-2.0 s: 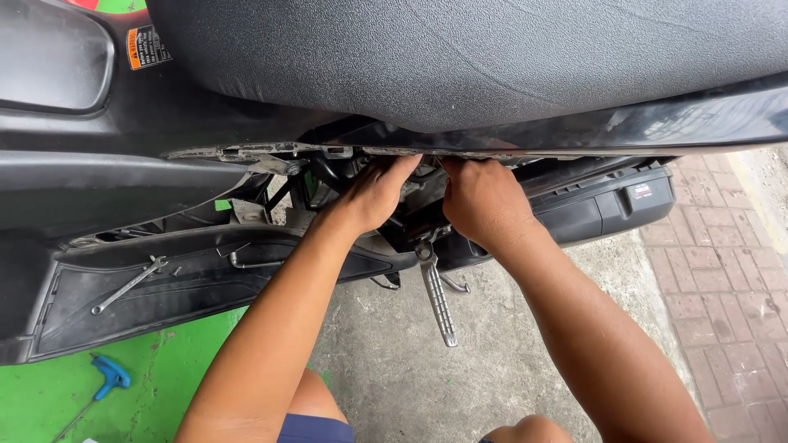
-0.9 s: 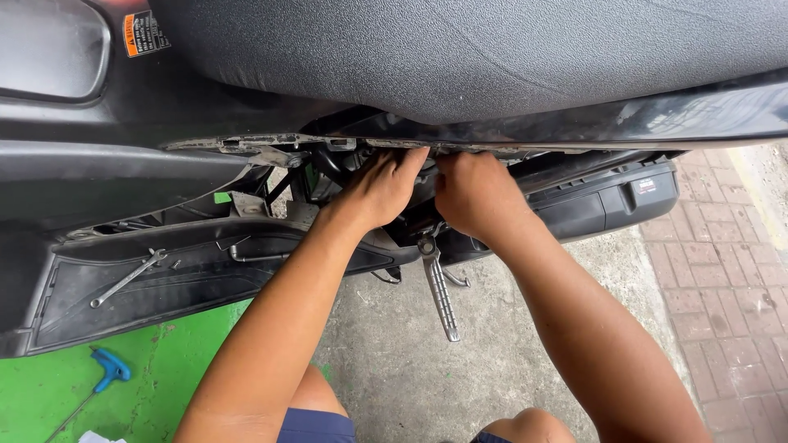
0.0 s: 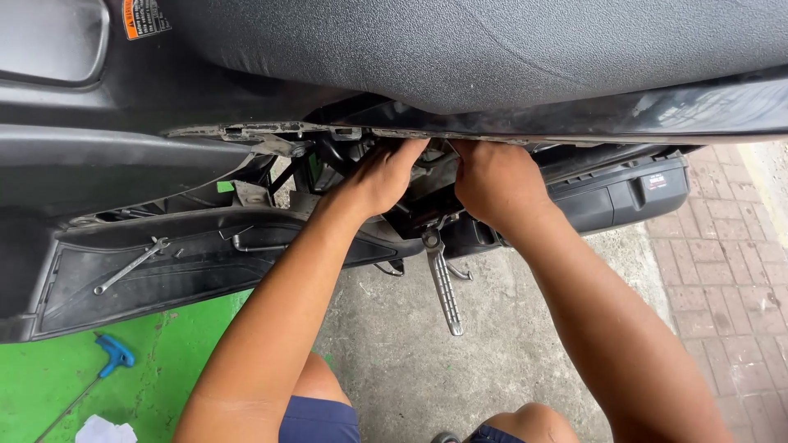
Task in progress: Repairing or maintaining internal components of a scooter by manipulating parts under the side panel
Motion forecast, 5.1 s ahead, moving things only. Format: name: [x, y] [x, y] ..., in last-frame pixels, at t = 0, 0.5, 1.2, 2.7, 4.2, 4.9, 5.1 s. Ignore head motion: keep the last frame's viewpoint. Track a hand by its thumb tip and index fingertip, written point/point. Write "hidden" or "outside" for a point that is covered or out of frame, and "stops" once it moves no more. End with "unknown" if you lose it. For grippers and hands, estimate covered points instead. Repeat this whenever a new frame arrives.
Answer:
left hand: [428, 120]/[446, 105] [426, 128]/[449, 111] [430, 122]/[449, 112] [428, 117]/[450, 104] [418, 154]/[421, 137] [403, 151]/[412, 131] [406, 152]/[411, 135]
right hand: [467, 163]/[457, 152] [468, 167]/[456, 156] [451, 171]/[449, 172] [461, 162]/[455, 156] [555, 238]/[545, 221] [603, 241]/[588, 227] [607, 239]/[593, 225]

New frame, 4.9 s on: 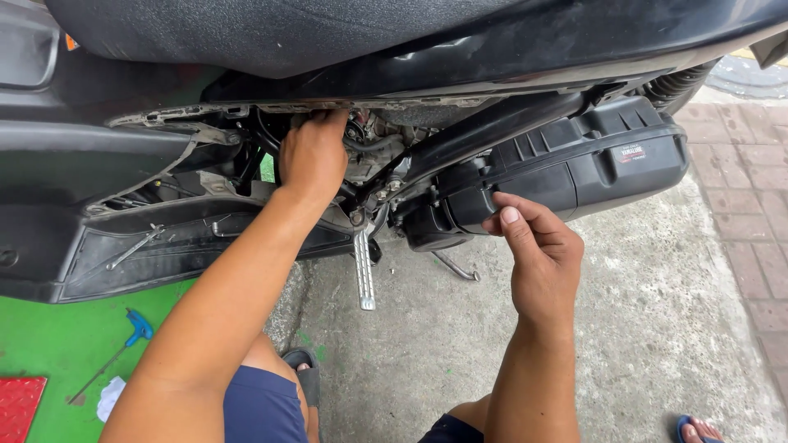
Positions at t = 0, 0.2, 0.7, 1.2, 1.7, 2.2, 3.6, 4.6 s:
left hand: [334, 135]/[345, 116] [334, 135]/[342, 119] [343, 140]/[344, 136] [349, 139]/[350, 144] [356, 134]/[355, 137] [359, 132]/[354, 135] [325, 127]/[336, 114] [351, 129]/[350, 118]

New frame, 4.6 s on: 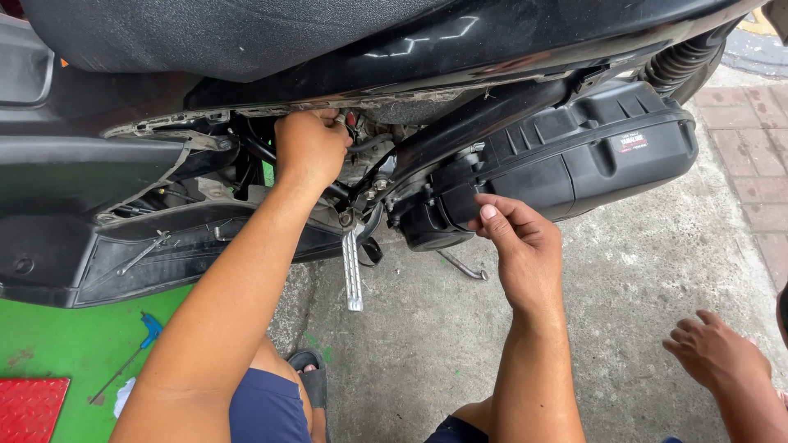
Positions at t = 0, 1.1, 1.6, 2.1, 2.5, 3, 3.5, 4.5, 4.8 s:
small metal hex key: hidden hidden hidden hidden hidden hidden hidden [363, 181] [381, 147]
left hand: [339, 129]/[339, 118] [349, 121]/[348, 121] [353, 114]/[359, 141] [321, 136]/[327, 119] [324, 131]/[325, 132] [321, 139]/[320, 156] [375, 128]/[365, 125] [364, 134]/[343, 122] [351, 118]/[361, 118]
right hand: [485, 205]/[478, 194] [486, 207]/[478, 197] [484, 209]/[476, 199] [478, 208]/[470, 199] [478, 209]/[469, 198] [465, 209]/[457, 202] [461, 210]/[451, 200] [356, 213]/[366, 188] [396, 164]/[403, 162]

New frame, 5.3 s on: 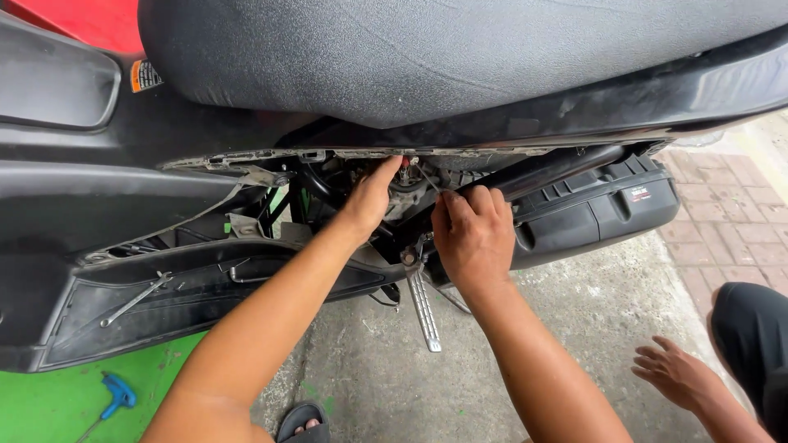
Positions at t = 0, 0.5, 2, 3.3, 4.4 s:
left hand: [400, 159]/[415, 165] [406, 145]/[420, 138] [411, 158]/[425, 142] [431, 136]/[444, 122] [405, 150]/[430, 152]
right hand: [443, 201]/[448, 202] [443, 201]/[445, 201] [417, 205]/[417, 190] [472, 184]/[470, 182] [408, 220]/[412, 202]

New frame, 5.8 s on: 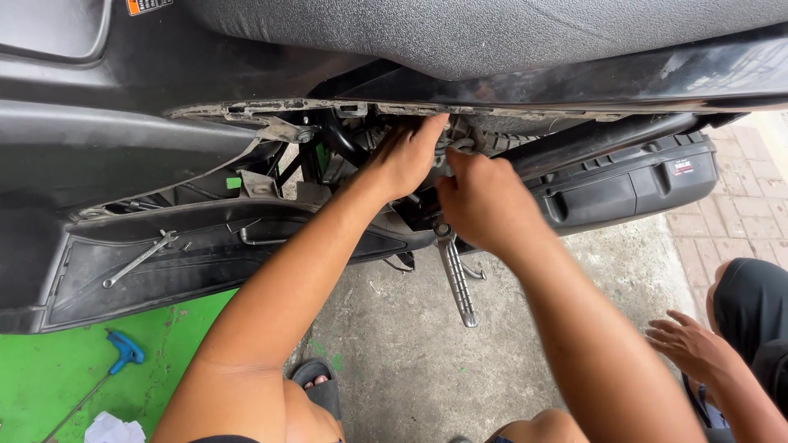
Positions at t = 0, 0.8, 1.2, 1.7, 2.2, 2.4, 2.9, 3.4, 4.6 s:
left hand: [442, 111]/[454, 111] [439, 106]/[456, 85] [439, 106]/[460, 113] [444, 106]/[450, 106] [447, 119]/[444, 122] [459, 107]/[460, 112] [455, 105]/[460, 104] [445, 116]/[450, 124] [462, 99]/[458, 116]
right hand: [441, 184]/[441, 168] [479, 164]/[468, 151] [492, 167]/[484, 164] [399, 173]/[391, 168] [394, 159]/[388, 159] [438, 165]/[428, 161] [474, 151]/[461, 151] [487, 156]/[479, 158] [387, 178]/[380, 177]

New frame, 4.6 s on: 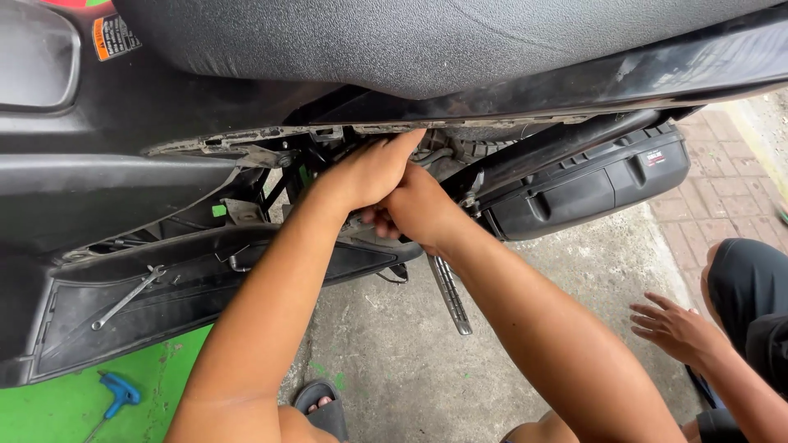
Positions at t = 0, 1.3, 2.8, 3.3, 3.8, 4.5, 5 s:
left hand: [433, 110]/[432, 126] [423, 117]/[437, 129] [430, 107]/[434, 115] [429, 108]/[430, 125] [431, 116]/[422, 148] [432, 115]/[421, 137] [441, 111]/[429, 133]
right hand: [369, 191]/[363, 191] [464, 171]/[467, 175] [453, 166]/[441, 163] [462, 164]/[452, 165] [452, 173]/[456, 182] [370, 182]/[362, 186] [463, 163]/[459, 168]

